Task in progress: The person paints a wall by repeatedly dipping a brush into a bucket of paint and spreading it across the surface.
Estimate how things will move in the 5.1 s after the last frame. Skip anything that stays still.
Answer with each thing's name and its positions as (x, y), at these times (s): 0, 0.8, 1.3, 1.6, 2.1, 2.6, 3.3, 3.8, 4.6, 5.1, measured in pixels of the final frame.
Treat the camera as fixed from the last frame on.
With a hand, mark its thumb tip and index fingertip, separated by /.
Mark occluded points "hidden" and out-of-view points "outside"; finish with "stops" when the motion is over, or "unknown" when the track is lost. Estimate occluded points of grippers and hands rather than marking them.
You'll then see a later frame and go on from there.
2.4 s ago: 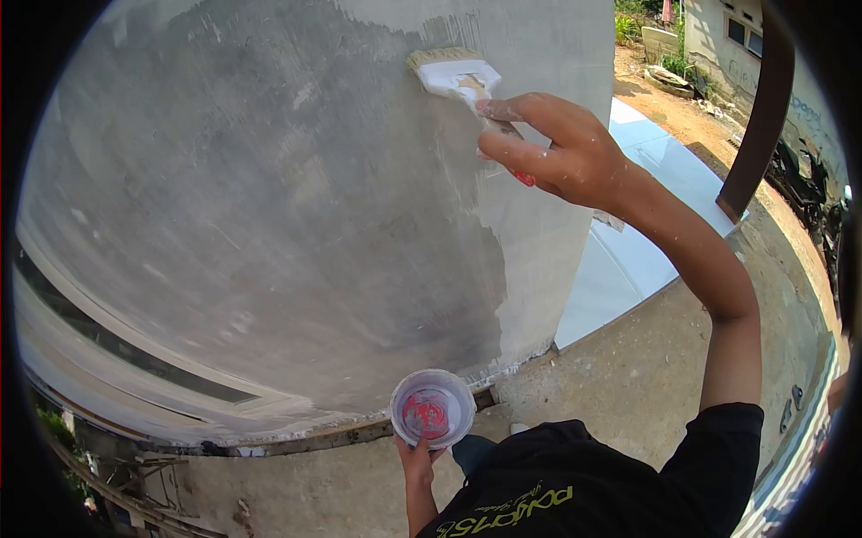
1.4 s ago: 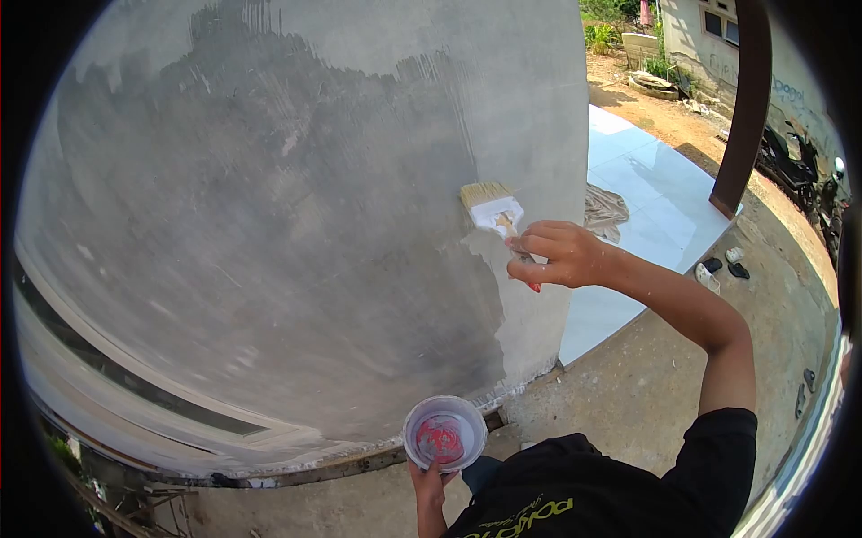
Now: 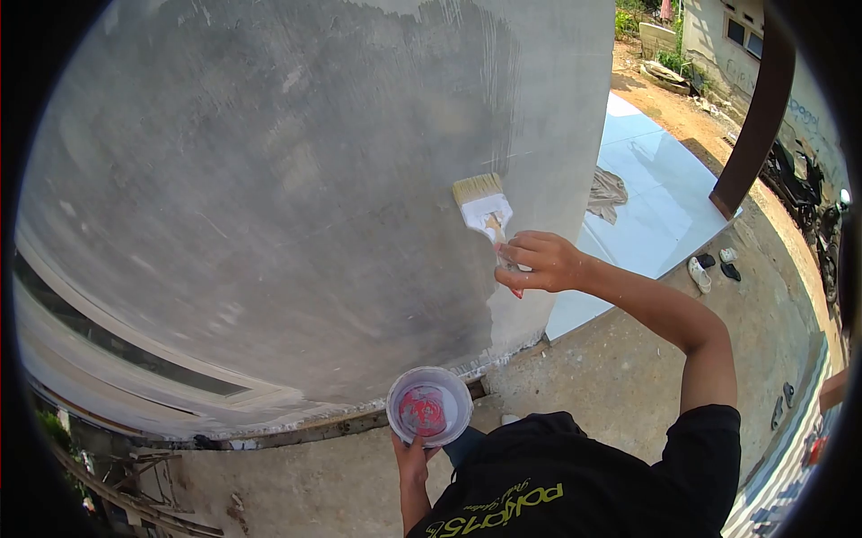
white paintbrush with red-tipped handle: (492, 223) (450, 162) (499, 47) (497, 346) (501, 372) (504, 362) (507, 358) (505, 371) (511, 375) (514, 374)
small blue and white paint bucket with red bottom: (430, 408) (432, 402) (439, 398) (457, 387) (474, 373) (483, 359) (486, 350) (480, 359) stops
left hand: (422, 436)/(401, 418) (426, 428)/(405, 410) (432, 430)/(411, 404) (443, 422)/(423, 394) (458, 407)/(438, 374) (467, 397)/(445, 360) (473, 395)/(445, 357) (465, 400)/(438, 364) stops
right hand: (509, 272)/(503, 270) (473, 211)/(462, 218) (508, 101)/(510, 66) (517, 360)/(505, 346) (516, 390)/(508, 377) (520, 380)/(516, 369) (514, 371)/(514, 368) (515, 383)/(516, 382) (519, 391)/(526, 383) (521, 389)/(529, 380)

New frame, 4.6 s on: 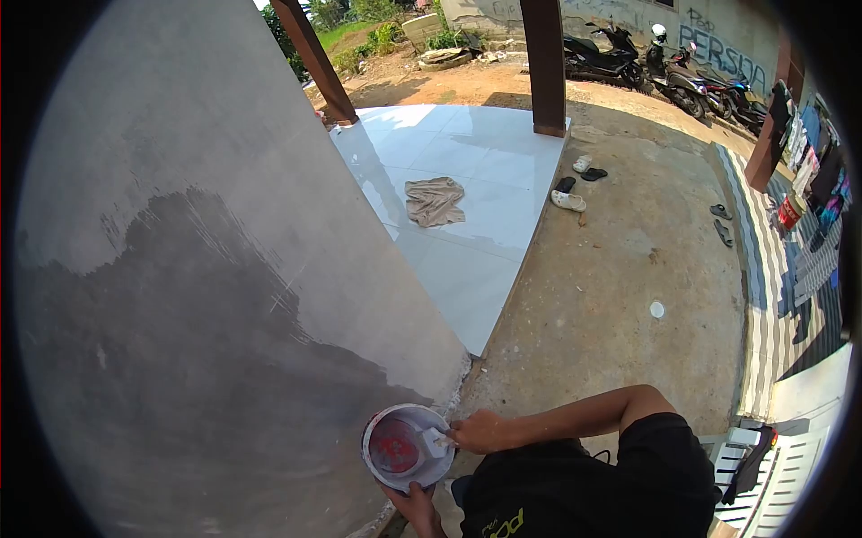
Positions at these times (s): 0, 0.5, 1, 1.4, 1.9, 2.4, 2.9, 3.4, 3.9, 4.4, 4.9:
white paintbrush with red-tipped handle: (439, 440) (440, 437) (427, 418) (369, 364) (318, 292) (250, 171) (373, 323) (276, 232) (313, 297) (321, 326) (419, 440)
small blue and white paint bucket with red bottom: (407, 448) (411, 445) (408, 448) (402, 463) (386, 493) (393, 520) outside (411, 535) (399, 511) (410, 484) (402, 473)
left hand: (418, 485)/(377, 472) (419, 484)/(379, 471) (417, 485)/(381, 475) (413, 496)/(381, 488) (400, 516)/(373, 514) (404, 534)/(385, 536) outside outside (404, 530)/(403, 529) (408, 510)/(401, 513) (409, 499)/(401, 503)
right hand: (456, 447)/(458, 436) (455, 446)/(457, 432) (445, 426)/(441, 404) (404, 373)/(403, 350) (357, 303)/(337, 282) (289, 192)/(268, 168) (398, 331)/(381, 327) (322, 276)/(299, 262) (346, 314)/(323, 308) (359, 342)/(342, 338) (441, 431)/(434, 424)

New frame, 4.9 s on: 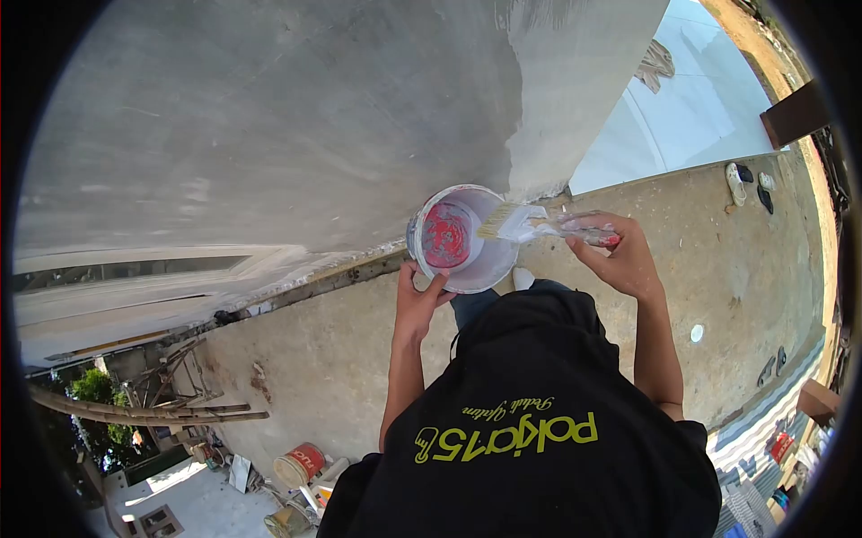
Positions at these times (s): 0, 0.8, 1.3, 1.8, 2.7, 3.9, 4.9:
white paintbrush with red-tipped handle: (536, 225) (458, 241) (493, 222) (552, 161) (567, 114) (564, 8) outside
small blue and white paint bucket with red bottom: (462, 238) (439, 244) (441, 246) (442, 240) (422, 246) (429, 238) (437, 236)
left hand: (445, 271)/(431, 267) (448, 285)/(424, 280) (433, 281)/(417, 280) (425, 275)/(412, 277) (410, 276)/(397, 276) (416, 268)/(403, 267) (422, 265)/(408, 263)
right hand: (570, 239)/(566, 224) (470, 258)/(463, 245) (520, 213)/(516, 216) (579, 190)/(576, 169) (583, 155)/(572, 135) (586, 75)/(578, 50) (668, 63)/(670, 42)

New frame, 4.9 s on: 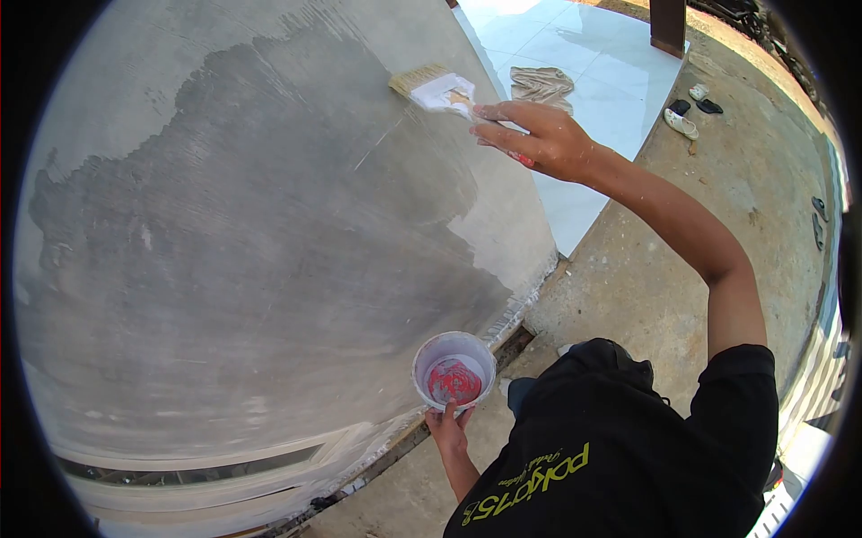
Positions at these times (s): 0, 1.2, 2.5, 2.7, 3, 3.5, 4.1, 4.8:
white paintbrush with red-tipped handle: (455, 98) (487, 149) outside (487, 77) (491, 81) (482, 67) (481, 88) (517, 320)
small blue and white paint bucket with red bottom: (454, 373) (454, 370) (462, 360) (462, 362) (462, 359) (467, 366) (468, 358) (476, 344)
left hand: (453, 400)/(443, 403) (454, 398)/(443, 400) (460, 389)/(447, 394) (461, 391)/(447, 395) (460, 389)/(446, 390) (466, 395)/(452, 397) (464, 391)/(451, 393) (473, 383)/(458, 383)
right hand: (498, 149)/(480, 140) (518, 172)/(502, 162) (489, 1)/outside (528, 107)/(507, 94) (527, 103)/(504, 89) (524, 105)/(502, 81) (521, 134)/(504, 109) (540, 329)/(528, 318)

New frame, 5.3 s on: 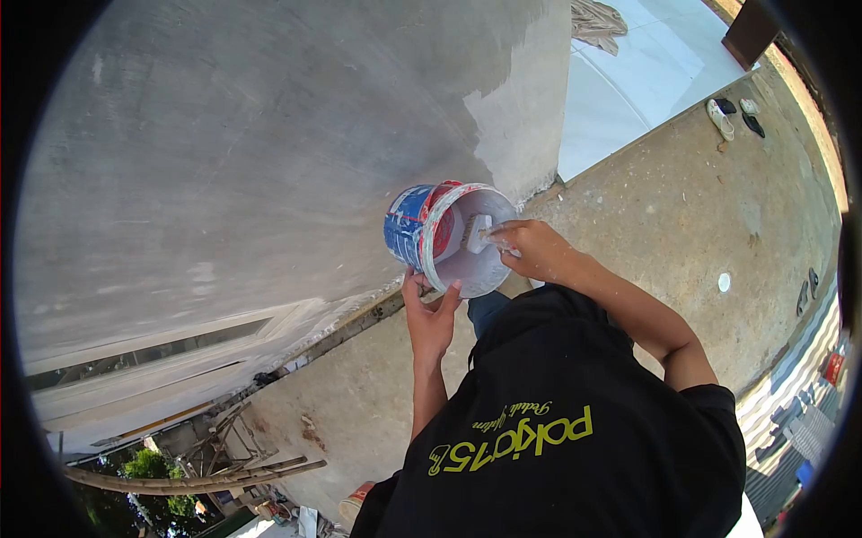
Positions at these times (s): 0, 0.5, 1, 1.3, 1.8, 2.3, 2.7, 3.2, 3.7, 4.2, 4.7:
white paintbrush with red-tipped handle: (485, 235) (470, 240) (514, 246) (514, 244) (510, 253) (509, 251) (518, 251) (575, 88) (583, 64) (595, 7) (575, 86)
small blue and white paint bucket with red bottom: (450, 238) (454, 239) (475, 236) (478, 230) (460, 237) (464, 234) (471, 232) (450, 242) (438, 252) (445, 249) (442, 257)
left hand: (455, 283)/(434, 280) (454, 284)/(433, 280) (457, 274)/(441, 269) (460, 270)/(443, 263) (449, 280)/(431, 276) (453, 277)/(434, 275) (459, 275)/(443, 274) (438, 279)/(424, 277) (429, 288)/(416, 285) (436, 286)/(421, 281) (431, 292)/(417, 288)
right hand: (506, 254)/(493, 237) (482, 257)/(474, 247) (525, 256)/(531, 254) (534, 264)/(531, 249) (537, 264)/(540, 252) (535, 268)/(538, 249) (548, 273)/(551, 258) (598, 109)/(597, 120) (599, 82)/(594, 94) (628, 25)/(627, 43) (593, 100)/(589, 111)

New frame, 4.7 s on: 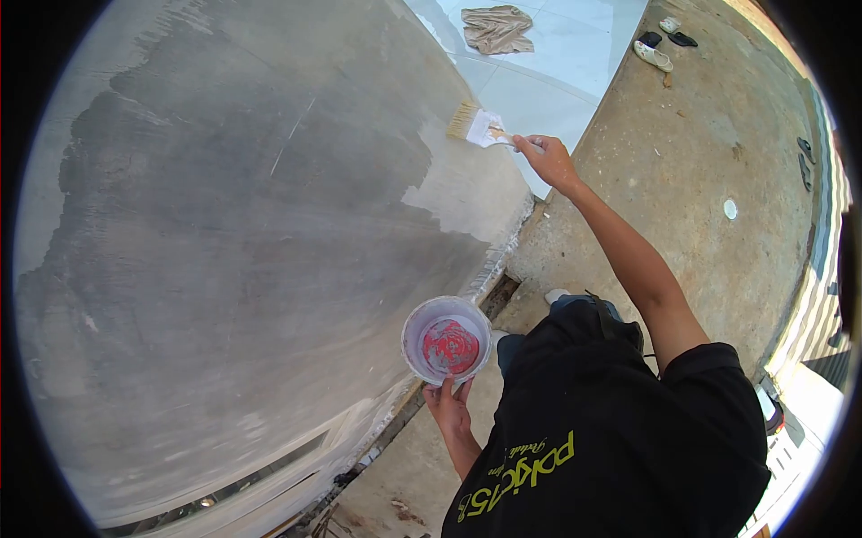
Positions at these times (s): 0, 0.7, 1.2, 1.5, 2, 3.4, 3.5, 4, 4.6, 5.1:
white paintbrush with red-tipped handle: (494, 132) (458, 97) (472, 164) (430, 150) (468, 194) (486, 211) (477, 209) (486, 203) (492, 174) (487, 148)
right hand: (516, 138)/(519, 146) (493, 110)/(495, 120) (491, 170)/(500, 176) (463, 161)/(468, 166) (484, 202)/(492, 207) (494, 218)/(500, 221) (489, 216)/(495, 221) (499, 209)/(504, 211) (512, 181)/(515, 186) (512, 159)/(513, 163)

